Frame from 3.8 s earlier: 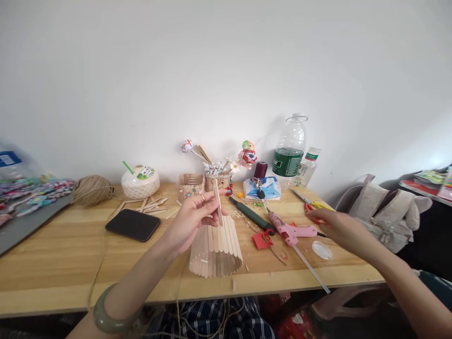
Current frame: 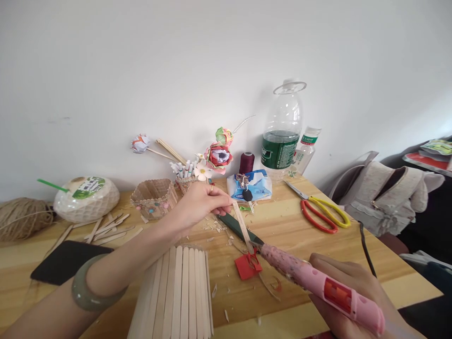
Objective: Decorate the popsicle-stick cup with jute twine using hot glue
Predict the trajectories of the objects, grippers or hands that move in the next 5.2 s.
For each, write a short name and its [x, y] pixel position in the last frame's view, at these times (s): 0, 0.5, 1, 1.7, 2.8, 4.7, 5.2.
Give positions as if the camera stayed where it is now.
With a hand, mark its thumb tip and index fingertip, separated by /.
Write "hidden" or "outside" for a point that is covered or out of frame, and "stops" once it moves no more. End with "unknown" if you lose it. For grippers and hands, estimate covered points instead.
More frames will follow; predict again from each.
popsicle-stick cup: [175, 294] [175, 294] [175, 294] [175, 294] [179, 297] [145, 327] [148, 327]
pink hot glue gun: [318, 282] [322, 293] [301, 230] [290, 220] stops
single popsicle stick: [242, 226] [240, 223] [245, 233] [254, 278] [230, 275] [145, 321] [149, 320]
left hand: [232, 201]/[234, 208] [229, 198]/[230, 205] [234, 206]/[236, 211] [255, 242]/[253, 249] outside/[205, 236] outside/[121, 303] outside/[122, 305]
right hand: [309, 279]/[323, 303] [314, 288]/[327, 312] [305, 232]/[301, 225] [263, 245]/[255, 249] [274, 289]/[264, 308] unknown

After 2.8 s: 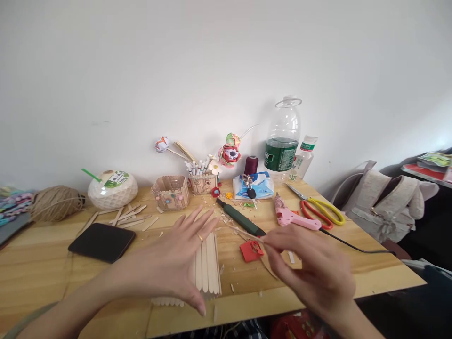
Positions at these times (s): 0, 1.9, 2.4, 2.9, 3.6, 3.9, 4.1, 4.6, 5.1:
popsicle-stick cup: [194, 267] [168, 288] [170, 289] [169, 291] [174, 269] [174, 269] [174, 268] [173, 267] [174, 254]
single popsicle stick: [242, 233] [173, 272] [176, 274] hidden hidden hidden hidden hidden hidden
left hand: [203, 310]/[218, 217] [153, 333]/[157, 256] [156, 302]/[158, 257] [153, 321]/[157, 275] [160, 296]/[154, 233] [165, 270]/[161, 233] [166, 267]/[162, 234] [166, 263]/[161, 233] [163, 242]/[163, 220]

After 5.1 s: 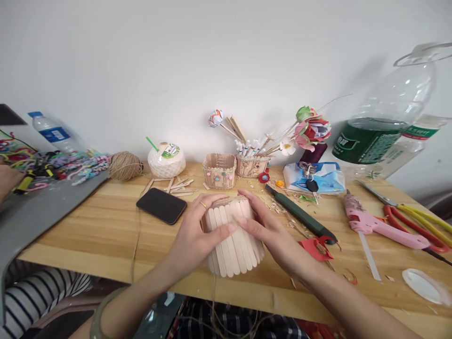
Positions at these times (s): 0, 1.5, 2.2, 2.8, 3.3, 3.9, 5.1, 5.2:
popsicle-stick cup: [233, 235] [226, 241] [230, 248] [230, 246] [233, 236] [231, 233] [230, 256] [230, 254]
left hand: [235, 223]/[230, 199] [242, 259]/[205, 193] [245, 246]/[207, 197] [240, 239]/[208, 196] [245, 236]/[220, 188] [243, 231]/[218, 190] [241, 258]/[215, 203] [241, 253]/[215, 203]
right hand: [236, 217]/[236, 191] [249, 247]/[245, 226] [264, 252]/[246, 234] [257, 230]/[244, 223] [262, 218]/[246, 214] [254, 209]/[248, 214] [270, 255]/[247, 234] [270, 252]/[248, 230]

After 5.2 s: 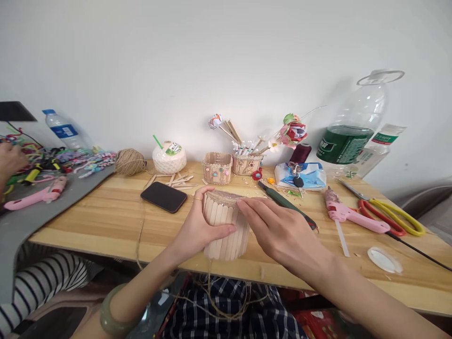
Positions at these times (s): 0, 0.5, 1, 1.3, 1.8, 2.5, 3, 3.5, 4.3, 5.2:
left hand: [235, 225]/[215, 189] [238, 224]/[214, 191] [239, 221]/[215, 190] [238, 220]/[214, 190] [238, 222]/[212, 191] [222, 227]/[207, 192] [224, 220]/[220, 187] [242, 215]/[231, 195] [239, 212]/[225, 192] [238, 213]/[224, 192]
right hand: [256, 215]/[241, 205] [254, 206]/[238, 200] [258, 208]/[243, 199] [254, 205]/[242, 201] [246, 209]/[237, 206] [265, 183]/[263, 187] [245, 209]/[239, 199] [254, 207]/[241, 201] [251, 201]/[238, 200] [238, 196]/[235, 199]

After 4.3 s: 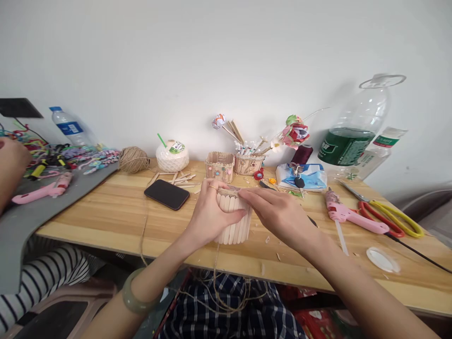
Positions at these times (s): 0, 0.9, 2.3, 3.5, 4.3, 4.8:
popsicle-stick cup: [233, 216] [232, 217] [229, 217] [226, 216] [229, 226] [237, 199]
left hand: [241, 210]/[228, 190] [240, 211]/[227, 191] [238, 210]/[220, 192] [233, 210]/[216, 192] [211, 230]/[206, 186] [227, 218]/[213, 178]
right hand: [253, 199]/[240, 198] [240, 194]/[237, 197] [241, 199]/[238, 198] [253, 190]/[245, 192] [258, 231]/[233, 196] [229, 224]/[258, 179]

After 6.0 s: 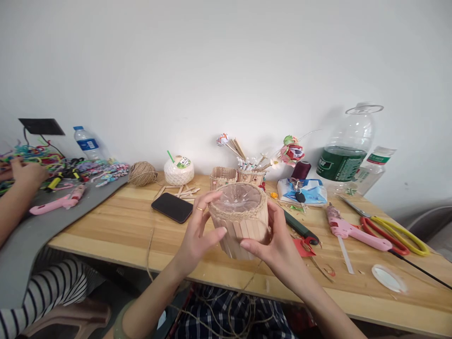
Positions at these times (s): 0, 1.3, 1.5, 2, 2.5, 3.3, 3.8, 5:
popsicle-stick cup: [240, 218] [236, 229] [234, 228] [233, 230] [230, 229] [230, 229] [228, 229] [223, 231]
jute twine strand: [237, 301] [245, 249] [240, 246] [229, 250] [227, 246] [230, 251] [230, 254] [225, 256]
left hand: [227, 225]/[221, 195] [232, 234]/[223, 205] [229, 234]/[218, 209] [220, 233]/[209, 218] [217, 230]/[205, 222] [225, 244]/[214, 221] [226, 247]/[211, 225] [224, 249]/[202, 234]
right hand: [239, 239]/[257, 200] [254, 244]/[246, 234] [249, 257]/[241, 237] [237, 264]/[235, 243] [238, 264]/[232, 243] [236, 244]/[242, 262] [236, 247]/[240, 264] [230, 251]/[235, 240]

